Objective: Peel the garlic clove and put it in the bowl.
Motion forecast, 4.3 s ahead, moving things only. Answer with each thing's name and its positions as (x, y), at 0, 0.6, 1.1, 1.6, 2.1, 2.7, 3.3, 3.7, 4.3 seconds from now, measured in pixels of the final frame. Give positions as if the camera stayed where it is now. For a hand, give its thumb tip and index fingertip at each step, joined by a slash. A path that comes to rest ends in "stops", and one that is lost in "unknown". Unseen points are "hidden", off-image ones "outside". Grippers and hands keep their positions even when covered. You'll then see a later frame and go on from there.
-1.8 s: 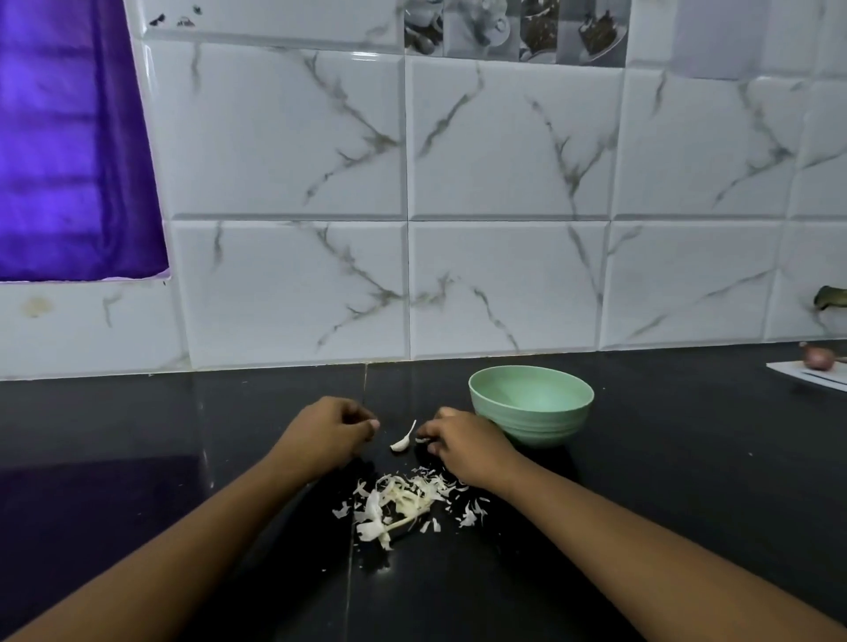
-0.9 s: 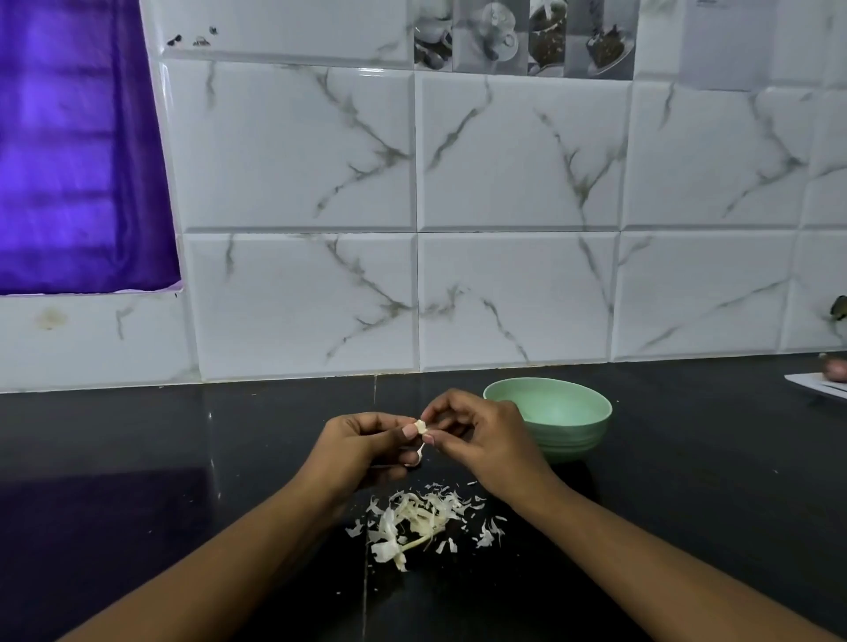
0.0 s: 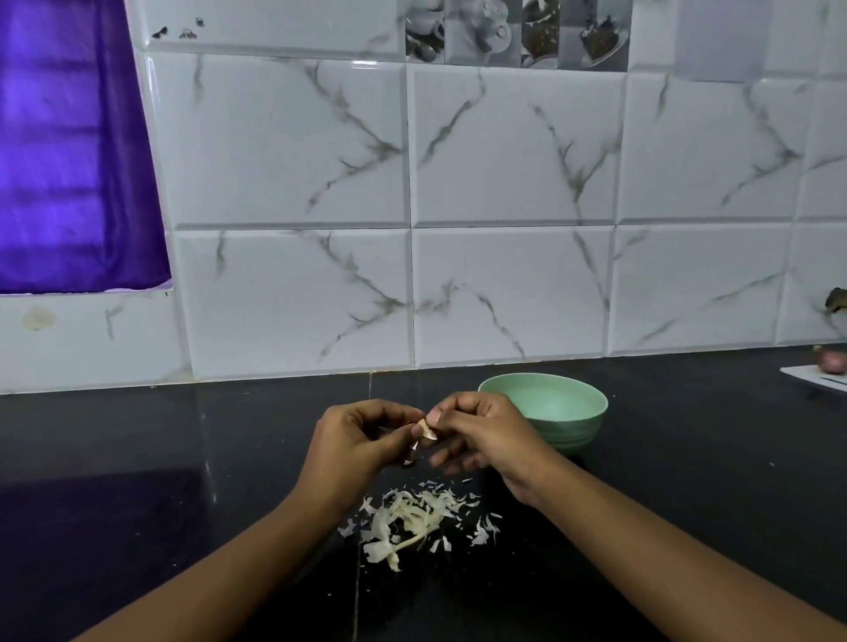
small garlic clove: (426, 429) (398, 403) (417, 429) (423, 433) (453, 452) (453, 465) (447, 464) (444, 464) (430, 448)
left hand: (421, 430)/(423, 420) (396, 404)/(396, 399) (416, 429)/(418, 418) (428, 441)/(422, 429) (411, 461)/(439, 463) (407, 459)/(431, 465) (413, 462)/(416, 449) (404, 465)/(408, 439) (425, 460)/(397, 468)
right hand: (423, 417)/(427, 423) (430, 442)/(436, 449) (441, 430)/(428, 430) (423, 438)/(425, 431) (453, 453)/(450, 450) (450, 464)/(444, 456) (444, 446)/(432, 449) (441, 462)/(435, 456) (435, 446)/(426, 445)

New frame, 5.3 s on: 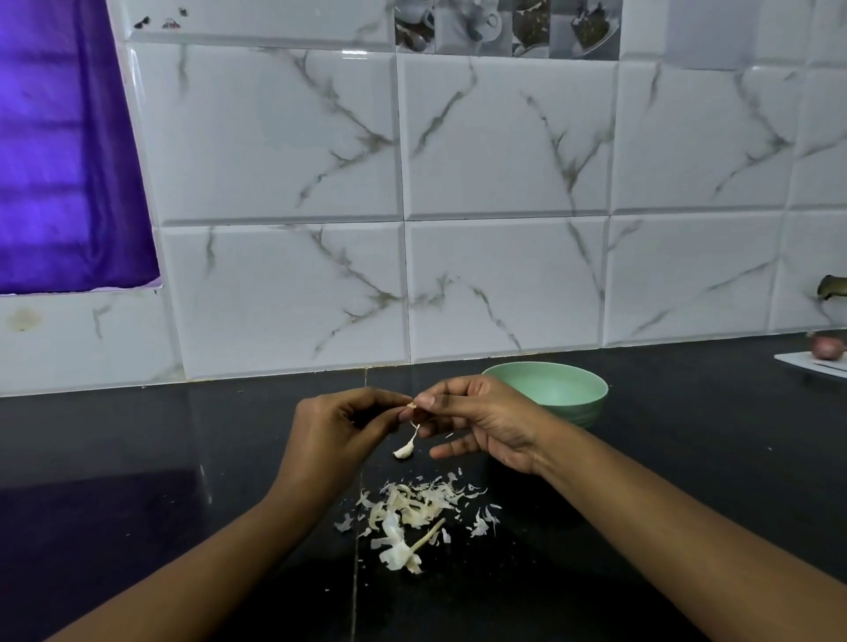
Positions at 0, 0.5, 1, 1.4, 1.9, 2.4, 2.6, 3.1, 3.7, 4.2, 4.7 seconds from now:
left hand: (411, 416)/(415, 402) (417, 422)/(417, 395) (410, 419)/(410, 405) (411, 406)/(411, 394) (403, 416)/(401, 408) (407, 419)/(407, 405) (411, 417)/(411, 408) (412, 415)/(414, 410) (408, 403)/(415, 414) (400, 403)/(409, 412) (397, 399)/(399, 404)
right hand: (417, 404)/(413, 407) (414, 409)/(419, 413) (409, 397)/(414, 402) (401, 398)/(399, 414) (429, 440)/(426, 427) (421, 435)/(432, 421) (413, 414)/(415, 415) (414, 403)/(414, 407) (411, 395)/(418, 400) (410, 412)/(418, 411) (432, 426)/(427, 421)

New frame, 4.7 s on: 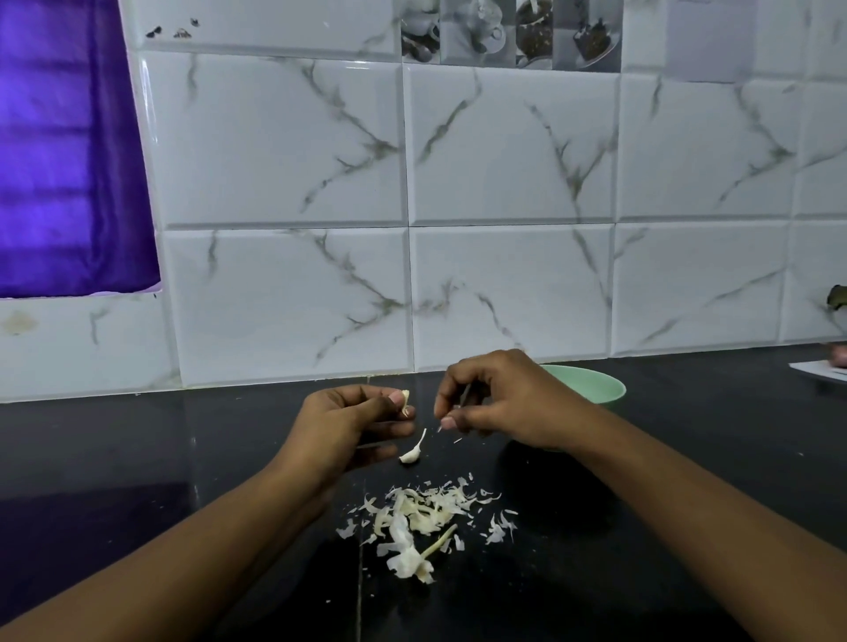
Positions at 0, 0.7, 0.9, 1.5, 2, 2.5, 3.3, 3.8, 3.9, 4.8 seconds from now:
small garlic clove: (405, 397) (422, 414) (424, 413) (428, 413) (435, 414) (423, 406) (423, 404) (416, 400) (417, 401) (428, 400)
left hand: (405, 395)/(407, 400) (416, 417)/(421, 415) (417, 417)/(422, 415) (421, 417)/(425, 413) (427, 421)/(431, 417) (419, 410)/(426, 403) (416, 408)/(419, 417) (415, 409)/(420, 417) (417, 408)/(424, 419) (422, 404)/(427, 411)
right hand: (442, 423)/(438, 417) (439, 412)/(437, 407) (433, 412)/(429, 411) (434, 415)/(438, 412) (447, 380)/(451, 387) (423, 416)/(430, 409) (423, 400)/(425, 410) (432, 414)/(430, 404) (433, 411)/(433, 390) (429, 408)/(433, 395)

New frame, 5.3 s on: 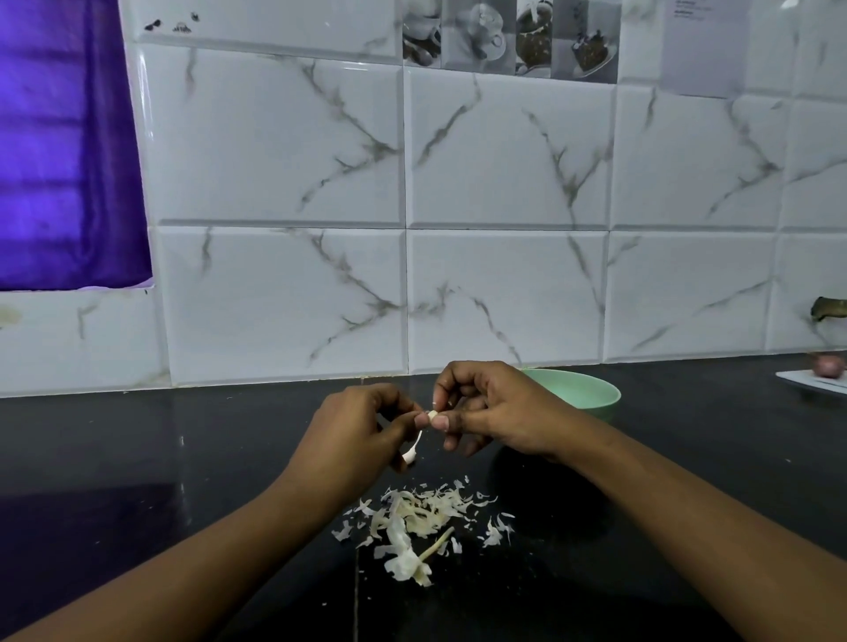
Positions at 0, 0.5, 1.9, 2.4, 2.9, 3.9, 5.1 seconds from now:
small garlic clove: (431, 416) (414, 397) (429, 417) (427, 417) (419, 405) (427, 401) (421, 411)
left hand: (428, 412)/(422, 427) (410, 397)/(412, 409) (427, 426)/(427, 420) (433, 417)/(428, 413) (420, 409)/(416, 405) (417, 407)/(421, 391) (416, 411)/(418, 404)
right hand: (429, 425)/(436, 410) (426, 435)/(429, 429) (434, 420)/(435, 410) (427, 421)/(433, 417) (423, 417)/(425, 414) (426, 401)/(426, 396) (420, 412)/(423, 415)

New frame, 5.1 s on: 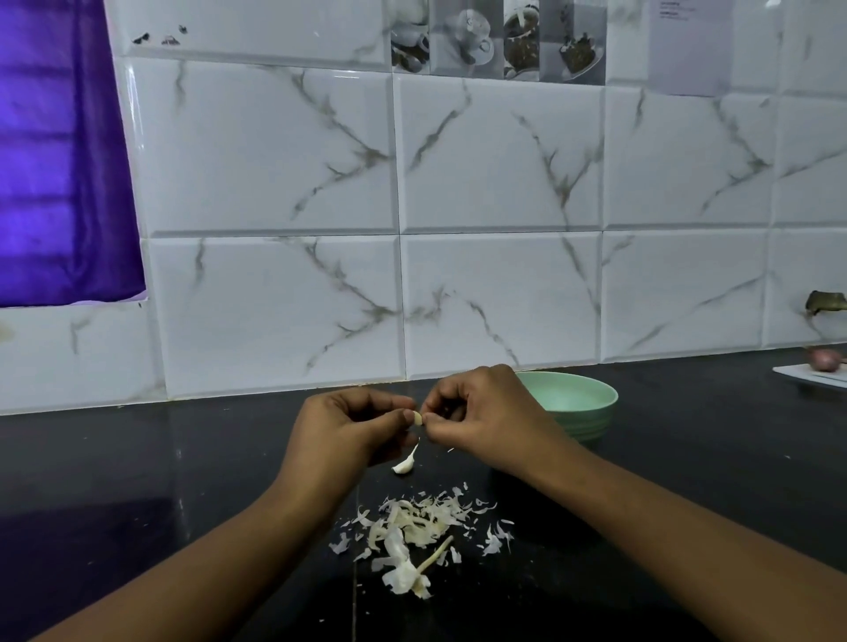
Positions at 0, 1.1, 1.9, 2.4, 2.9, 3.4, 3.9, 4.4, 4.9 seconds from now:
left hand: (412, 418)/(414, 411) (408, 405)/(412, 408) (421, 421)/(414, 433) (415, 432)/(410, 454) (408, 422)/(413, 433) (397, 422)/(411, 433) (406, 410)/(416, 428) (406, 410)/(414, 419) (401, 413)/(408, 420)
right hand: (416, 419)/(419, 422) (421, 414)/(423, 402) (413, 425)/(412, 412) (405, 434)/(402, 423) (412, 430)/(407, 418) (405, 426)/(404, 405) (407, 425)/(406, 399) (408, 416)/(409, 390) (408, 414)/(404, 392)

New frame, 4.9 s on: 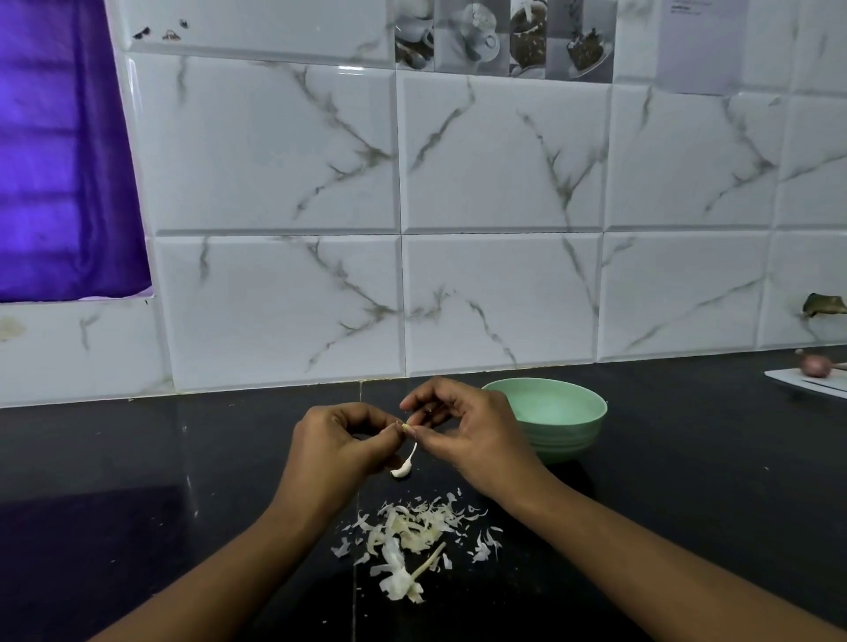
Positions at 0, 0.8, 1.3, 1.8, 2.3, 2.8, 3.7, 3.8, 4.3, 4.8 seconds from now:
small garlic clove: (406, 428) (410, 444) (414, 441) (414, 439) (419, 469) (416, 464) (403, 440) (411, 432) (411, 428) (418, 429)
left hand: (399, 429)/(405, 436) (400, 444)/(404, 456) (403, 443)/(409, 452) (398, 437)/(409, 448) (416, 471)/(414, 480) (418, 464)/(412, 473) (428, 487)/(431, 495) (429, 482)/(425, 481) (410, 427)/(415, 440) (416, 430)/(414, 437)
right hand: (405, 430)/(402, 410) (410, 446)/(405, 422) (412, 445)/(410, 422) (412, 442)/(410, 419) (423, 476)/(411, 448) (419, 468)/(411, 443) (406, 447)/(407, 419) (411, 439)/(413, 413) (410, 434)/(414, 409) (409, 432)/(415, 414)

